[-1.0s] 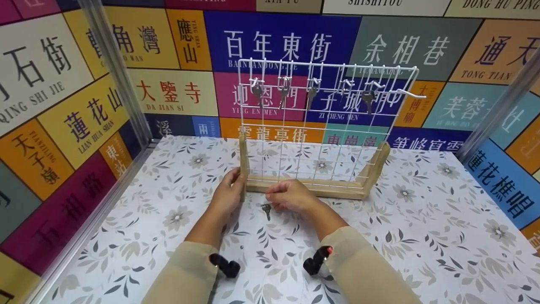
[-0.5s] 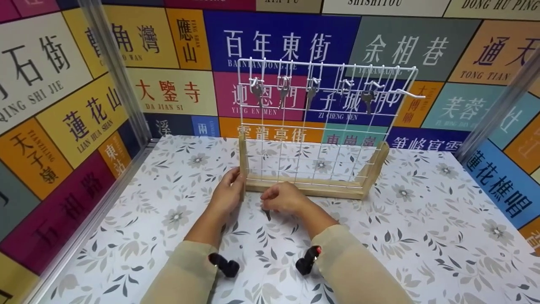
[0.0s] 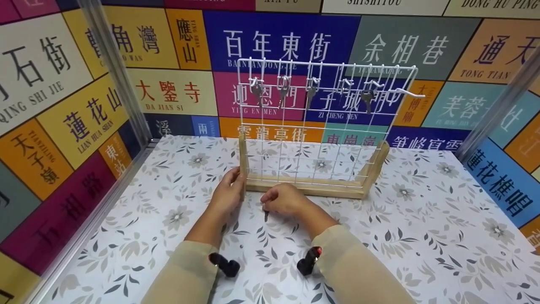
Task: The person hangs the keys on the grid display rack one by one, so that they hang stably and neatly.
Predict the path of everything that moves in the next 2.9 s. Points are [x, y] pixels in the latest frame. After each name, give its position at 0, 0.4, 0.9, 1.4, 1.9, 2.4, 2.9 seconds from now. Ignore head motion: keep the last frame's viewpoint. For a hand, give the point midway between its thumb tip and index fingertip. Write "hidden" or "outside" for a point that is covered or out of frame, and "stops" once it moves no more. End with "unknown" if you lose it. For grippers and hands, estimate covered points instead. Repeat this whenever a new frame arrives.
small metal key on a ring: [266, 212] [270, 208] [295, 184] [341, 161] [403, 130] [417, 113] [413, 113]
right hand: [268, 201] [276, 194] [302, 173] [350, 146] [416, 113] [435, 92] [427, 97]

